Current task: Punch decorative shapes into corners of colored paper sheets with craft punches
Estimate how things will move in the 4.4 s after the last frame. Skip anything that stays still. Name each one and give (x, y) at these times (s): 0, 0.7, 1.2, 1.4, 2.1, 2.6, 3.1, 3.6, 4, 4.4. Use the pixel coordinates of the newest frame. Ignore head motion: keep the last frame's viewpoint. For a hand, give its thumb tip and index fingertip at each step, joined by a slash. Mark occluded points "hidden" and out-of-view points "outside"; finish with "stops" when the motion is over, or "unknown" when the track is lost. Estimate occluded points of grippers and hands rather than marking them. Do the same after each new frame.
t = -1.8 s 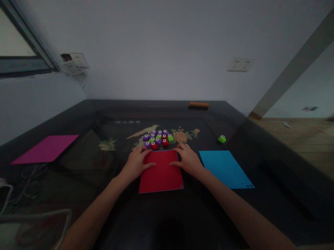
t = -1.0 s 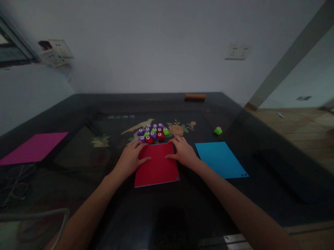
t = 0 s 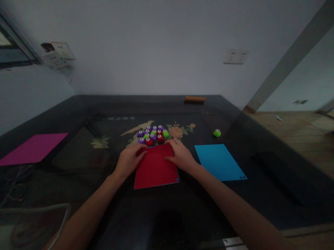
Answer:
red paper sheet: (157, 166) (153, 165) (155, 157) (160, 143) (166, 139) (176, 130) (193, 129) (198, 128) (197, 128) (199, 125)
purple craft punch: (140, 134) (140, 134) (140, 134) (140, 134) (140, 134) (140, 134) (138, 138) (177, 151) (178, 154) (174, 150)
left hand: (146, 151)/(148, 150) (145, 149)/(145, 147) (142, 143)/(139, 138) (148, 146)/(147, 143) (139, 141)/(142, 144) (142, 144)/(140, 138) (143, 139)/(139, 135) (182, 150)/(183, 146) (178, 150)/(183, 148) (175, 141)/(179, 148)
right hand: (167, 157)/(165, 145) (170, 147)/(167, 146) (166, 154)/(164, 151) (170, 144)/(170, 141) (172, 148)/(173, 144) (180, 144)/(181, 136) (195, 142)/(194, 137) (198, 140)/(198, 135) (197, 142)/(198, 137) (198, 140)/(200, 135)

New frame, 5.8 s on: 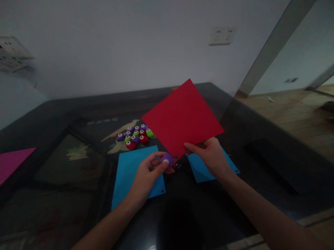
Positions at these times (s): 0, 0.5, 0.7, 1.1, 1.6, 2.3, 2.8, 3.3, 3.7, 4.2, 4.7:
red paper sheet: (183, 119) (181, 121) (181, 121) (181, 121) (174, 126) stops
right hand: (183, 144)/(184, 140) (182, 146)/(183, 143) (182, 146)/(183, 145) (182, 147)/(183, 143) (178, 152)/(178, 148) (176, 155)/(175, 148) stops

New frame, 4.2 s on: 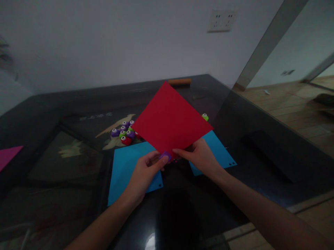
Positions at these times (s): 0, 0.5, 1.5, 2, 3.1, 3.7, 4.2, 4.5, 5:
red paper sheet: (170, 122) (169, 121) (169, 121) (169, 121) (169, 121) (169, 121) (170, 121) (171, 121) (175, 126)

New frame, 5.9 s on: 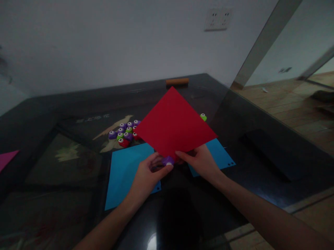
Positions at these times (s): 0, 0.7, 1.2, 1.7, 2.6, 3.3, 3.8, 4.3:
red paper sheet: (174, 125) (186, 116) (188, 115) (188, 115) (188, 114) (191, 111) (203, 103) (223, 94)
purple craft punch: (168, 162) (162, 157) (162, 159) (164, 161) (162, 161) (161, 153) (157, 152) (172, 151)
left hand: (174, 164)/(171, 152) (166, 159)/(165, 148) (165, 165)/(165, 146) (164, 168)/(168, 145) (162, 166)/(169, 152) (162, 156)/(162, 147) (163, 157)/(160, 144) (174, 154)/(174, 146)
right hand: (175, 151)/(175, 148) (183, 143)/(183, 139) (184, 142)/(184, 136) (184, 141)/(184, 135) (184, 142)/(184, 138) (187, 138)/(186, 136) (199, 127)/(198, 127) (218, 116)/(215, 117)

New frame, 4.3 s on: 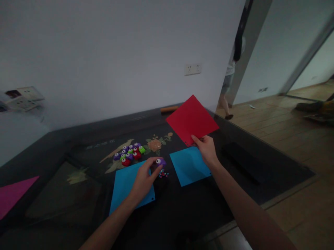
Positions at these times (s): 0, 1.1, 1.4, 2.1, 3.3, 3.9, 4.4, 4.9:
red paper sheet: (192, 121) (196, 119) (192, 120) (166, 150) (190, 160) (192, 164) stops
purple craft punch: (160, 162) (180, 137) hidden hidden (180, 137) stops
left hand: (161, 165)/(163, 160) (183, 137)/(181, 133) unknown
right hand: (191, 135)/(191, 136) (197, 131)/(197, 130) (196, 131)/(195, 130) (175, 154)/(175, 154) (200, 149)/(195, 143) (200, 154)/(198, 149) stops

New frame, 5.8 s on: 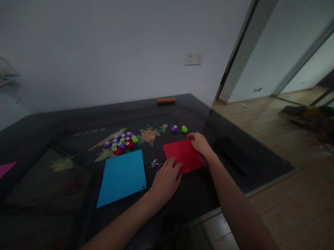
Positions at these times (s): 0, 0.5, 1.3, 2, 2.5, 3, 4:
left hand: (179, 175)/(183, 166) (179, 172)/(183, 166) (180, 173)/(183, 166) (110, 158)/(117, 155) (106, 161)/(111, 156) (117, 170)/(115, 156) (117, 167)/(114, 156)
right hand: (194, 140)/(187, 137) (193, 140)/(185, 139) (188, 142)/(186, 139) (186, 134)/(186, 135) (140, 149)/(140, 148) (132, 169)/(133, 152) (134, 167)/(135, 151)

